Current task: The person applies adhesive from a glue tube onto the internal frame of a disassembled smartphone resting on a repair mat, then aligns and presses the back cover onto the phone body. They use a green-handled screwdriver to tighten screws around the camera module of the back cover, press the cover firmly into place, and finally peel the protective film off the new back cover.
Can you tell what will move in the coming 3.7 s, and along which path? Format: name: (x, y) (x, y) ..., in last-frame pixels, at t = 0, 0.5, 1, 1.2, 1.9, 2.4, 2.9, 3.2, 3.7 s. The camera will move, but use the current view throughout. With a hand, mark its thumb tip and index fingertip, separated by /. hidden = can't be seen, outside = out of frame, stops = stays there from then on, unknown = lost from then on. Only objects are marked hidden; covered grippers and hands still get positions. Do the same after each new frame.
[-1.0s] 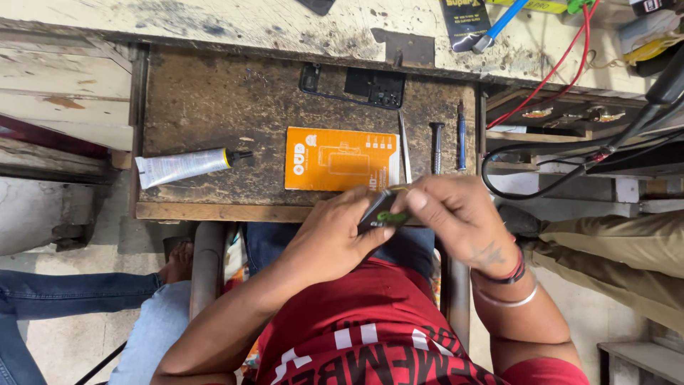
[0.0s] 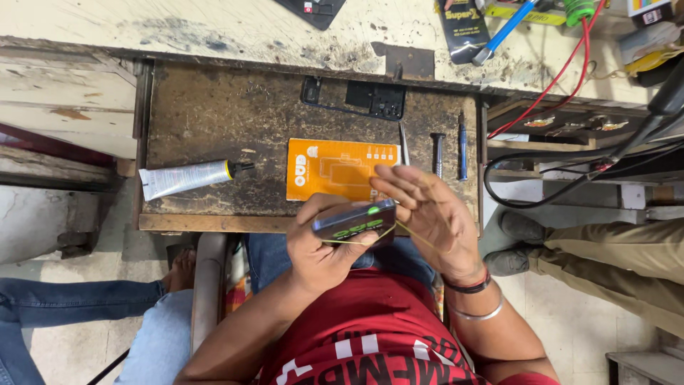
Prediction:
smartphone with black and green printed film: (356, 225) (353, 216) (354, 207) (353, 205) (372, 192) (378, 214) (363, 188) (378, 191) (381, 179)
yellow rubber band: (383, 234) (355, 205) (352, 213) (352, 220) (372, 184) (378, 204) (362, 194) (379, 198) (380, 184)
left hand: (375, 235)/(361, 211) (357, 204)/(353, 185) (364, 211)/(350, 179) (366, 213)/(348, 180) (362, 212)/(364, 203) (363, 222)/(378, 212) (355, 203)/(356, 195) (352, 196)/(360, 197) (366, 203)/(368, 190)
right hand: (452, 232)/(401, 169) (410, 242)/(411, 230) (374, 235)/(371, 224) (375, 236)/(371, 224) (399, 219)/(408, 191) (409, 233)/(406, 212) (392, 227)/(389, 195) (393, 217)/(388, 195) (391, 227)/(385, 206)

